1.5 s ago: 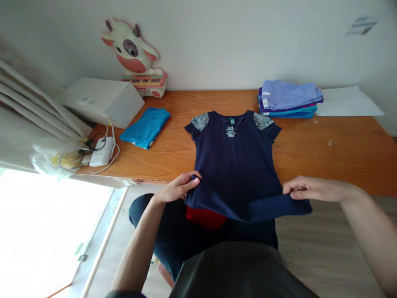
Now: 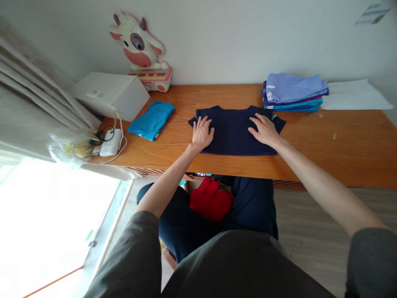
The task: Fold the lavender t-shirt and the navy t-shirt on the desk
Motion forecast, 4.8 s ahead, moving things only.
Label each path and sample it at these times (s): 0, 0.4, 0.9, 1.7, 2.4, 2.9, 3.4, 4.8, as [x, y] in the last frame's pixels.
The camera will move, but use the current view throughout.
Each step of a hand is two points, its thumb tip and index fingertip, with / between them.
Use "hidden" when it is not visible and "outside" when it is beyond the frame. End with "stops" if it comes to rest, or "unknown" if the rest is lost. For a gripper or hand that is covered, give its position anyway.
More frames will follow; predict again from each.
navy t-shirt: [236, 132] [235, 133] [235, 144] stops
left hand: [212, 129]/[212, 120] [215, 136]/[213, 125] [212, 146]/[209, 135] [203, 124]/[200, 117] [203, 127]/[202, 113] [202, 128]/[201, 112] [204, 127]/[202, 115] [198, 127]/[201, 120]
right hand: [249, 127]/[248, 118] [248, 132]/[250, 121] [248, 143]/[249, 130] [260, 124]/[258, 116] [267, 123]/[263, 120] [264, 121]/[262, 120] [263, 120]/[260, 117] [270, 120]/[262, 117]

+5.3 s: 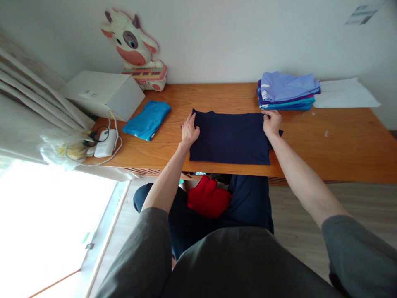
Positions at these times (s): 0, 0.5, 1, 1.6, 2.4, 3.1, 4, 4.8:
left hand: [199, 128]/[197, 112] [197, 128]/[195, 110] [196, 128]/[196, 111] [202, 125]/[203, 118] [219, 127]/[214, 116] [218, 131]/[214, 119] [204, 149]/[205, 140] [188, 135]/[190, 125]
right hand: [264, 116]/[260, 110] [266, 116]/[263, 108] [268, 117]/[260, 111] [255, 118]/[255, 112] [236, 125]/[239, 113] [235, 128]/[239, 115] [269, 141]/[268, 133] [262, 134]/[256, 131]

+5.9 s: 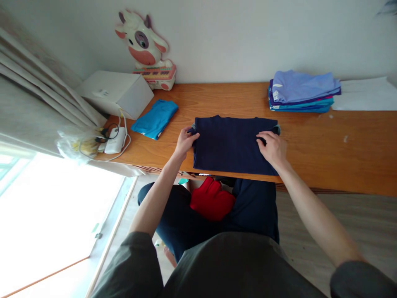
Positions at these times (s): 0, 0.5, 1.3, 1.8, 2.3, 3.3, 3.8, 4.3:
left hand: [196, 134]/[191, 129] [194, 138]/[192, 127] [208, 135]/[208, 126] [219, 137]/[218, 125] stops
right hand: [260, 138]/[256, 135] [259, 139]/[255, 136] [258, 139]/[253, 134] [254, 140]/[257, 126] stops

